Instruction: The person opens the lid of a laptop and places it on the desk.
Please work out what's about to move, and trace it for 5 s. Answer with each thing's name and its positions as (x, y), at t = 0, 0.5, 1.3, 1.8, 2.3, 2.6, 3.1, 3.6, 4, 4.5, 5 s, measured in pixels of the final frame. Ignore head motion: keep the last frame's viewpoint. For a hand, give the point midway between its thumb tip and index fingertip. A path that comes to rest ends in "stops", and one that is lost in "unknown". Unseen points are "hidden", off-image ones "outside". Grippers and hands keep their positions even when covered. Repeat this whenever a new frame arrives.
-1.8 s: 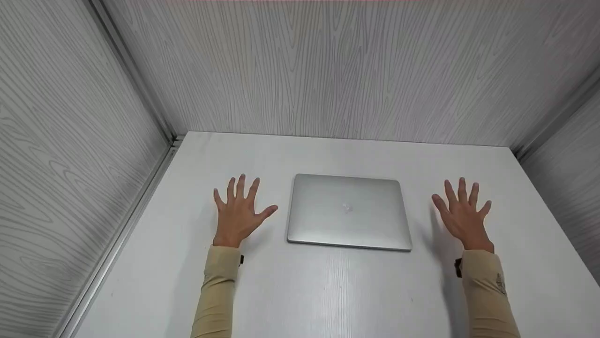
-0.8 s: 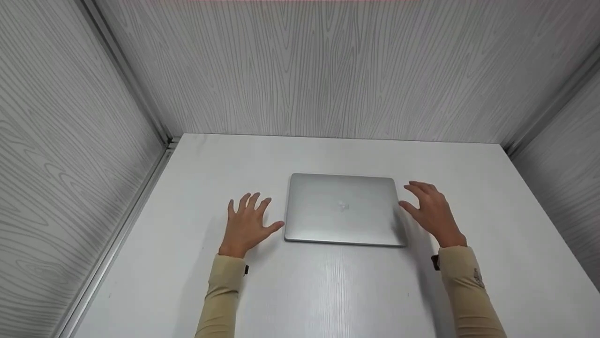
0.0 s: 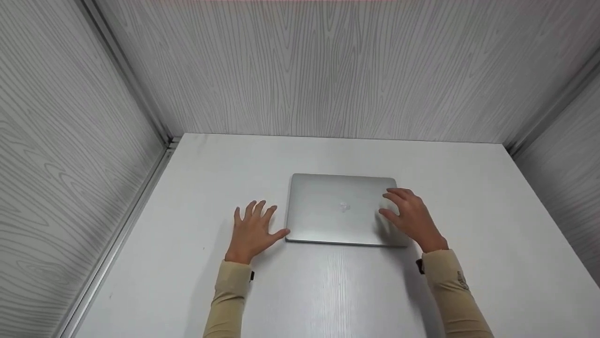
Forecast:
left hand: (278, 215) (281, 216) (281, 226) (284, 227) (286, 231) unknown
right hand: (377, 199) (366, 205) (350, 218) (346, 229) (345, 231) (344, 230) (346, 231) (344, 231) (343, 229) (345, 224) (347, 220)

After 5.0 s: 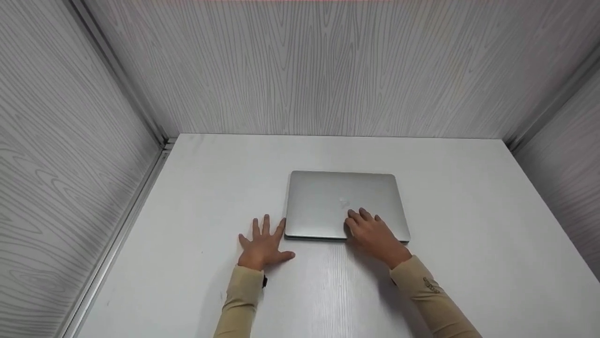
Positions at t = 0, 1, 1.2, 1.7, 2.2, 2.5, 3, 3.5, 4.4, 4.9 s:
left hand: (285, 233) (318, 267) stops
right hand: (346, 220) (345, 222) (344, 224) (345, 224) (348, 226) (349, 224) (358, 225) (369, 225) (388, 226) (398, 226)

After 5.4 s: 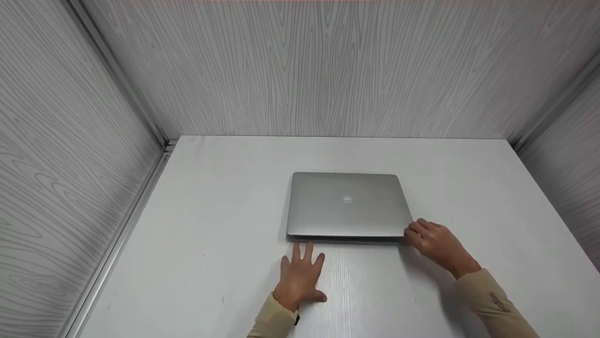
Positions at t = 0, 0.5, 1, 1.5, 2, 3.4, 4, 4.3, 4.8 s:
right hand: (402, 227) (407, 221) (408, 219) (406, 216) (405, 213) (407, 208) (408, 199) (409, 194) (411, 188)

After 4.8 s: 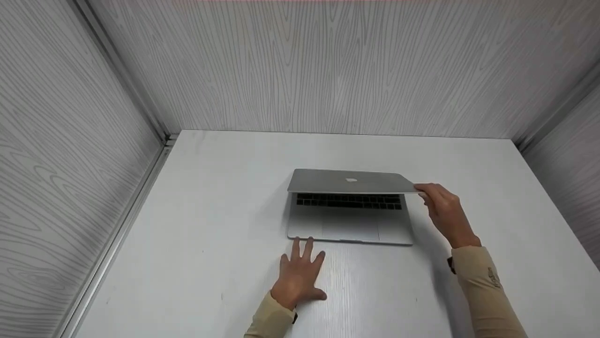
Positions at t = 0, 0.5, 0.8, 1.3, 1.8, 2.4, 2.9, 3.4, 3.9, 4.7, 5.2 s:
silver laptop: (351, 206) (350, 205) (351, 205) (350, 205) (350, 205) (350, 204) (350, 202) (350, 196) (350, 193) stops
right hand: (414, 187) (414, 181) (414, 179) (415, 175) (416, 170) (417, 177) (419, 165) (420, 151) (420, 144) (417, 135) (419, 133)

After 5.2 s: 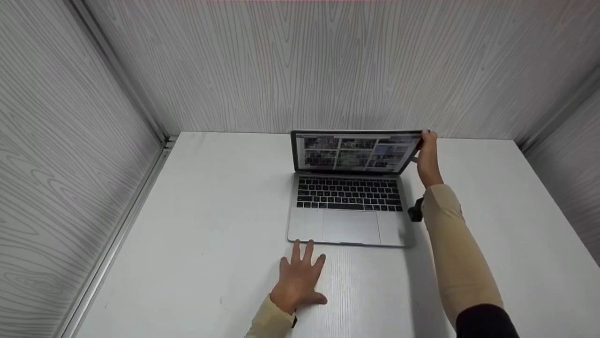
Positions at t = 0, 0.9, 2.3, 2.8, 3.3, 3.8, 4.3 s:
right hand: (419, 131) (413, 132) (411, 139) (407, 146) (405, 150) stops

